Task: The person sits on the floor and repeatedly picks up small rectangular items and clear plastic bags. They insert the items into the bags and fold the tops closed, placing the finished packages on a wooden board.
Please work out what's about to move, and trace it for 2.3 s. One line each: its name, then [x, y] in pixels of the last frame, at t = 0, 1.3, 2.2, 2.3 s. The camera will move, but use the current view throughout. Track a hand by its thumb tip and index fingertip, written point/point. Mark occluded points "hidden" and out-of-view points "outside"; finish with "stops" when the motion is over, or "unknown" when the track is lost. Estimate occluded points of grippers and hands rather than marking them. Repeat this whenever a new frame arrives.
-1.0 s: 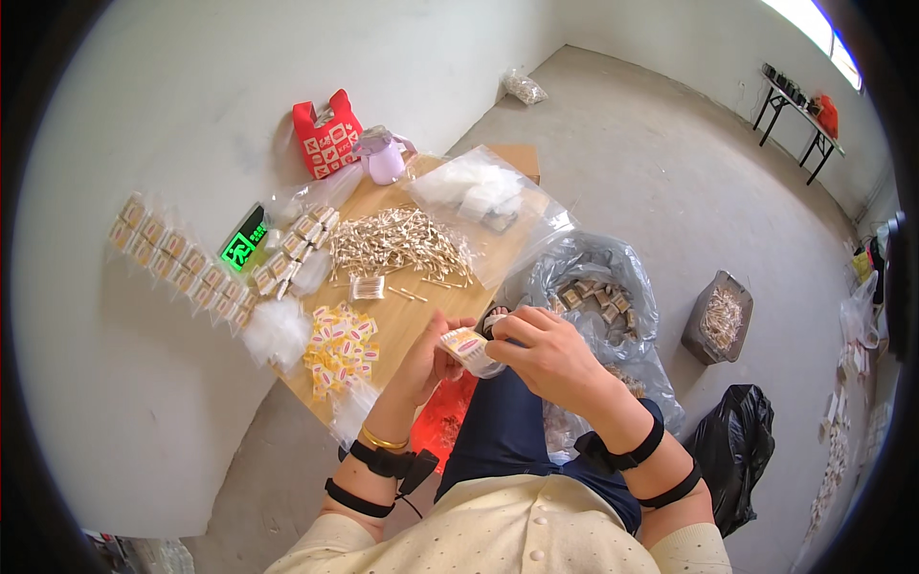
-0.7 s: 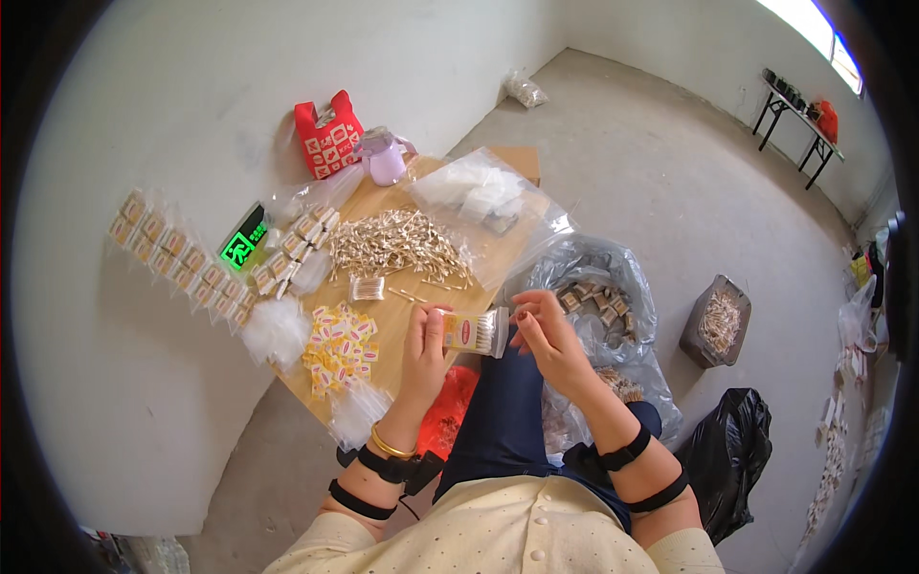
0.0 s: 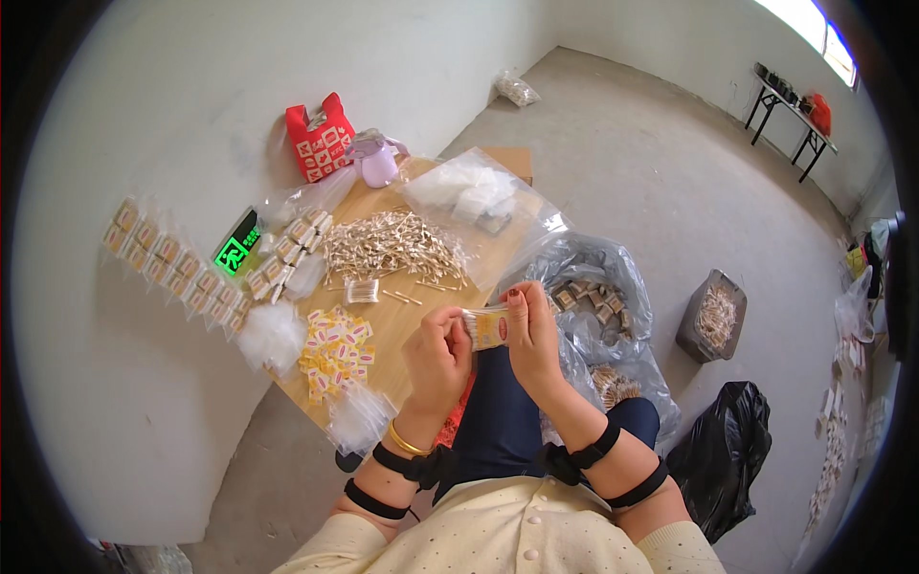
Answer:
clear packet of cotton swabs with yellow label: [488, 329] [475, 321] [386, 330] [387, 328]
left hand: [456, 322]/[450, 309] [426, 290]/[429, 316] [319, 397]/[330, 407] [320, 400]/[331, 409]
right hand: [512, 291]/[507, 301] [505, 289]/[496, 305] [385, 309]/[398, 316] [384, 307]/[397, 315]

